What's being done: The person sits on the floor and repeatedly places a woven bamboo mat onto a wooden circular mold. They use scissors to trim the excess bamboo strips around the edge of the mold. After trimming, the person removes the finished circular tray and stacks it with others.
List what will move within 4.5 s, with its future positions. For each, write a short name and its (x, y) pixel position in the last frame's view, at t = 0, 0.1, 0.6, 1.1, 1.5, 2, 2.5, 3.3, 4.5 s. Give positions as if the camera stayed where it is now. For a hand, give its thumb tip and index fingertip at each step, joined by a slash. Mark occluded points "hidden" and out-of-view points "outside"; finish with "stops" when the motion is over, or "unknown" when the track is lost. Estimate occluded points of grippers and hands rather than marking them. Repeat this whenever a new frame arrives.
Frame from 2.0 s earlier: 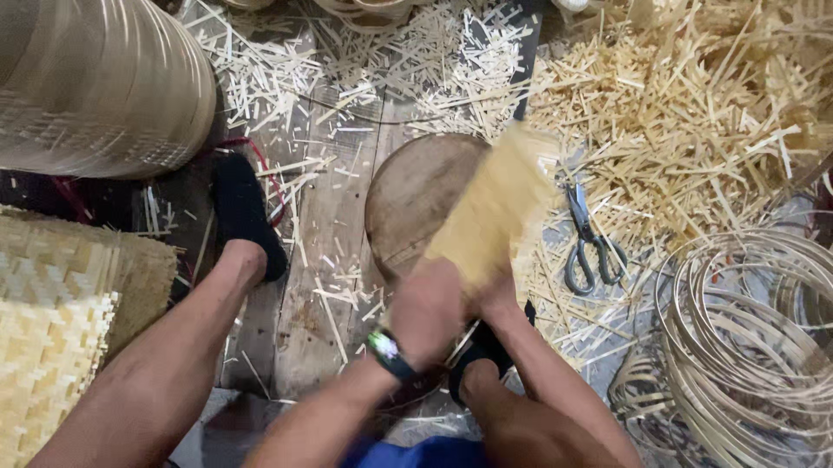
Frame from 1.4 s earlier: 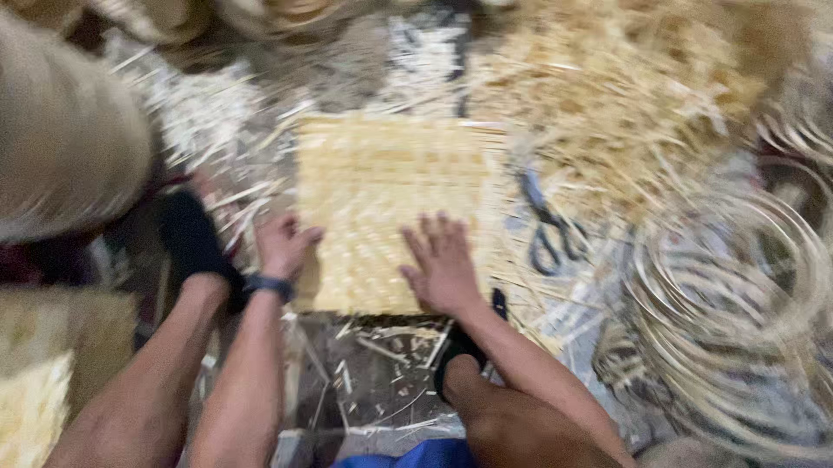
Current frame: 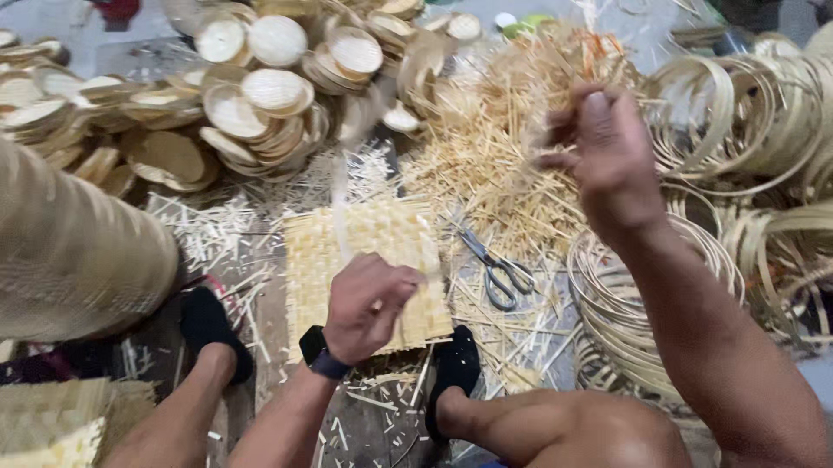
thin bamboo hoop: (436, 169) (385, 178) (347, 243) (328, 235) (348, 258) (335, 276) (348, 280) (358, 284) (358, 260)
left hand: (410, 287)/(414, 283) (343, 252)/(360, 273) (228, 215)/(238, 254) (240, 230)/(260, 247) (259, 246)/(272, 266) (272, 290)/(276, 295) (303, 312)/(294, 308) (306, 314)/(301, 312) (353, 221)/(349, 215)
right hand: (593, 97)/(576, 98) (531, 105)/(522, 82) (459, 124)/(461, 166) (466, 158)/(443, 183) (457, 163)/(471, 190) (422, 256)/(423, 246) (425, 270)/(428, 258) (429, 271)/(433, 262) (355, 362)/(345, 314)

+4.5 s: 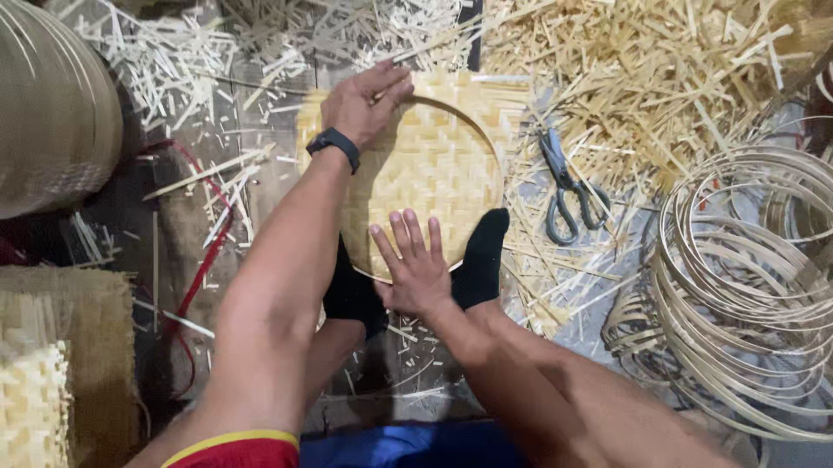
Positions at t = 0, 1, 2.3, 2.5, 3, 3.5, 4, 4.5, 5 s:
woven bamboo mat: (416, 179) (416, 204) (412, 194) (417, 194) (417, 194) (417, 194) (435, 158) (431, 203) (428, 189)
thin bamboo hoop: (416, 191) (416, 205) (412, 196) (417, 199) (417, 199) (417, 199) (435, 155) (432, 207) (429, 191)
round wooden mold: hidden hidden hidden hidden hidden hidden (428, 210) (426, 199) (420, 182)
left hand: (406, 88)/(400, 73) (418, 102)/(408, 114) (324, 120)/(325, 136) (321, 112)/(330, 139) (329, 126)/(304, 126) (292, 139)/(304, 152) (304, 138)/(327, 133) (349, 173)/(313, 171) (387, 212)/(348, 164)
right hand: (377, 281)/(374, 227) (450, 107)/(457, 124) (541, 132)/(545, 136) (640, 153)/(648, 162) (680, 332)/(681, 327) (524, 227)/(521, 240) (557, 148)/(540, 138) (522, 189)/(524, 176) (451, 204)/(452, 144)

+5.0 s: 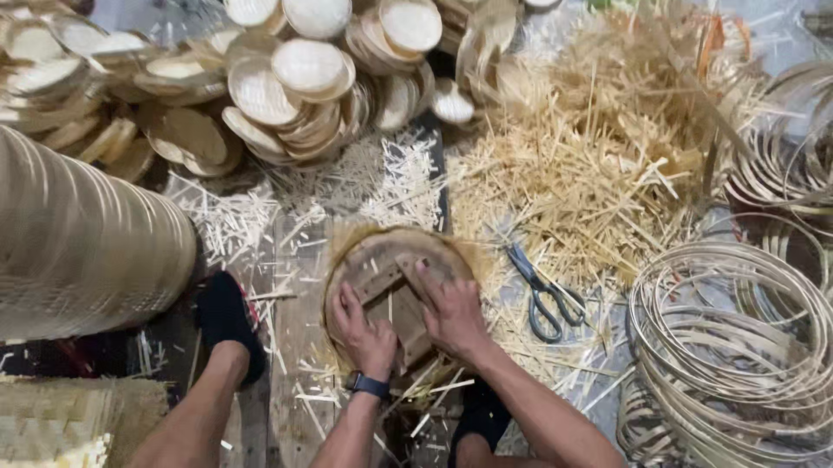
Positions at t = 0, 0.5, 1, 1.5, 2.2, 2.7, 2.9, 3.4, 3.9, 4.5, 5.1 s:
woven bamboo mat: (401, 302) (419, 315) (403, 313) (402, 321) (406, 334) (403, 339) (401, 338) (404, 334) (407, 333) (397, 340) (398, 339)
thin bamboo hoop: (401, 303) (419, 317) (403, 313) (402, 321) (406, 332) (404, 337) (402, 336) (405, 331) (407, 333) (397, 339) (398, 338)
round wooden mold: (401, 299) (416, 314) (404, 315) (404, 322) (405, 329) (402, 336) (400, 337) (403, 332) (405, 336) (398, 342) (397, 345)
large metal scissors: (540, 290) (540, 290) (540, 330) (480, 306) (494, 322) (493, 323) (470, 307) (470, 299) (468, 298) (486, 315) (489, 318)
left hand: (377, 326)/(345, 288) (402, 323)/(375, 288) (443, 345)/(428, 292) (442, 347)/(429, 293) (423, 376)/(448, 327) (450, 336)/(401, 315) (454, 335)/(404, 312) (450, 354)/(412, 312) (444, 374)/(418, 320) (400, 400)/(419, 342) (441, 343)/(393, 304)
right hand: (427, 316)/(422, 268) (491, 309)/(502, 294) (533, 356)/(537, 355) (486, 323)/(504, 309) (502, 341)/(518, 336) (498, 337)/(519, 331) (479, 319)/(500, 302) (475, 317)/(493, 295) (480, 316)/(501, 302) (498, 324)/(514, 324) (492, 333)/(514, 315)

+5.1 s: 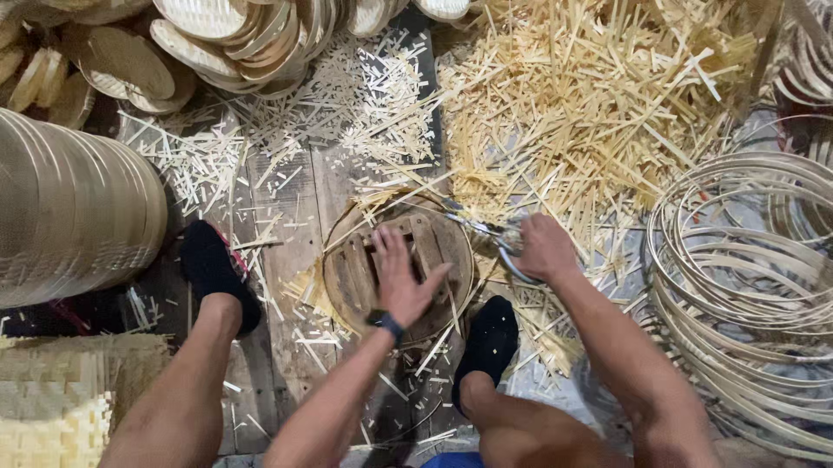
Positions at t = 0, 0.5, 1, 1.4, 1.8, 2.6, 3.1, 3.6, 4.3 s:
large metal scissors: (497, 235) (497, 231) (497, 227) (516, 231) (472, 225) (475, 221) (480, 225) (474, 223) (553, 213)
left hand: (444, 266)/(390, 226) (443, 293)/(426, 230) (432, 308)/(442, 247) (442, 284)/(405, 242) (449, 277)/(403, 239) (435, 314)/(424, 256) (414, 331)/(426, 271) (402, 314)/(422, 286) (431, 196)/(418, 200)
right hand: (500, 250)/(526, 230) (509, 241)/(524, 224) (498, 236)/(518, 237) (521, 241)/(534, 230) (483, 232)/(500, 225) (483, 231)/(509, 220) (485, 238)/(510, 218) (483, 236)/(502, 213) (515, 261)/(528, 247)

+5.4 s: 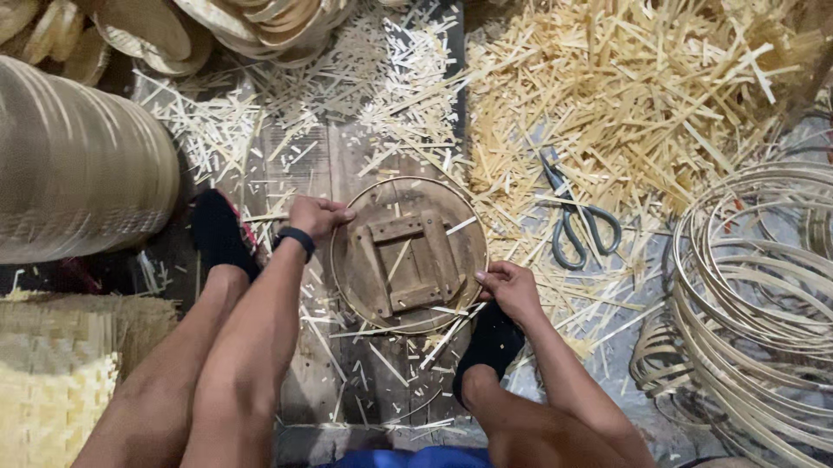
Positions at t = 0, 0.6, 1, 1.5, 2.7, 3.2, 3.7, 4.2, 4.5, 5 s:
woven bamboo mat: (409, 255) (412, 230) (420, 211) (409, 203) (388, 196) (412, 201) outside outside outside outside
thin bamboo hoop: (409, 255) (412, 230) (420, 211) (409, 203) (389, 197) (412, 200) outside hidden hidden hidden
round wooden mold: (409, 256) (413, 231) (420, 212) (413, 204) (410, 194) stops
left hand: (350, 212)/(344, 209) (349, 263)/(345, 264) (391, 281)/(387, 279) (366, 245)/(350, 246) (295, 150)/(294, 178) (509, 249)/(499, 210) (199, 158)/(220, 134) outside outside outside
right hand: (479, 275)/(481, 275) (481, 253)/(484, 249) (485, 250)/(491, 253) (418, 234)/(435, 198) (499, 269)/(474, 269) (487, 291)/(490, 294) (480, 257)/(485, 268) (483, 252)/(482, 255) (481, 250)/(480, 254) (480, 243)/(479, 245)

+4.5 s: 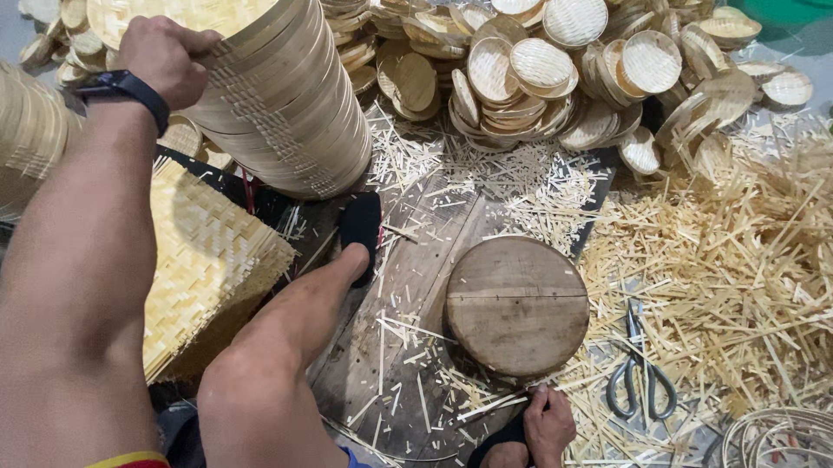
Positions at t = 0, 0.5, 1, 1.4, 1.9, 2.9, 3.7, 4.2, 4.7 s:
woven bamboo mat: (202, 254) (202, 254) (202, 254) (202, 254) (109, 277) (98, 330) (651, 256) (511, 285) (398, 230)
woven bamboo mat: hidden hidden hidden hidden hidden (135, 243) (473, 194) (564, 360) (524, 342)
left hand: (203, 55)/(215, 37) (185, 55)/(196, 32) (222, 152)/(162, 89) (208, 300)/(191, 288) (204, 289)/(200, 283) (101, 296)/(109, 271) (438, 280)/(451, 268) (452, 363)/(473, 296) (412, 307)/(393, 257)
right hand: (542, 388)/(536, 393) (543, 382)/(538, 385) (544, 379)/(538, 383) (542, 378)/(539, 379) (543, 375)/(544, 378) (546, 381)/(540, 384) (551, 401)/(549, 409) (659, 448)/(641, 426) (580, 407)/(582, 401)

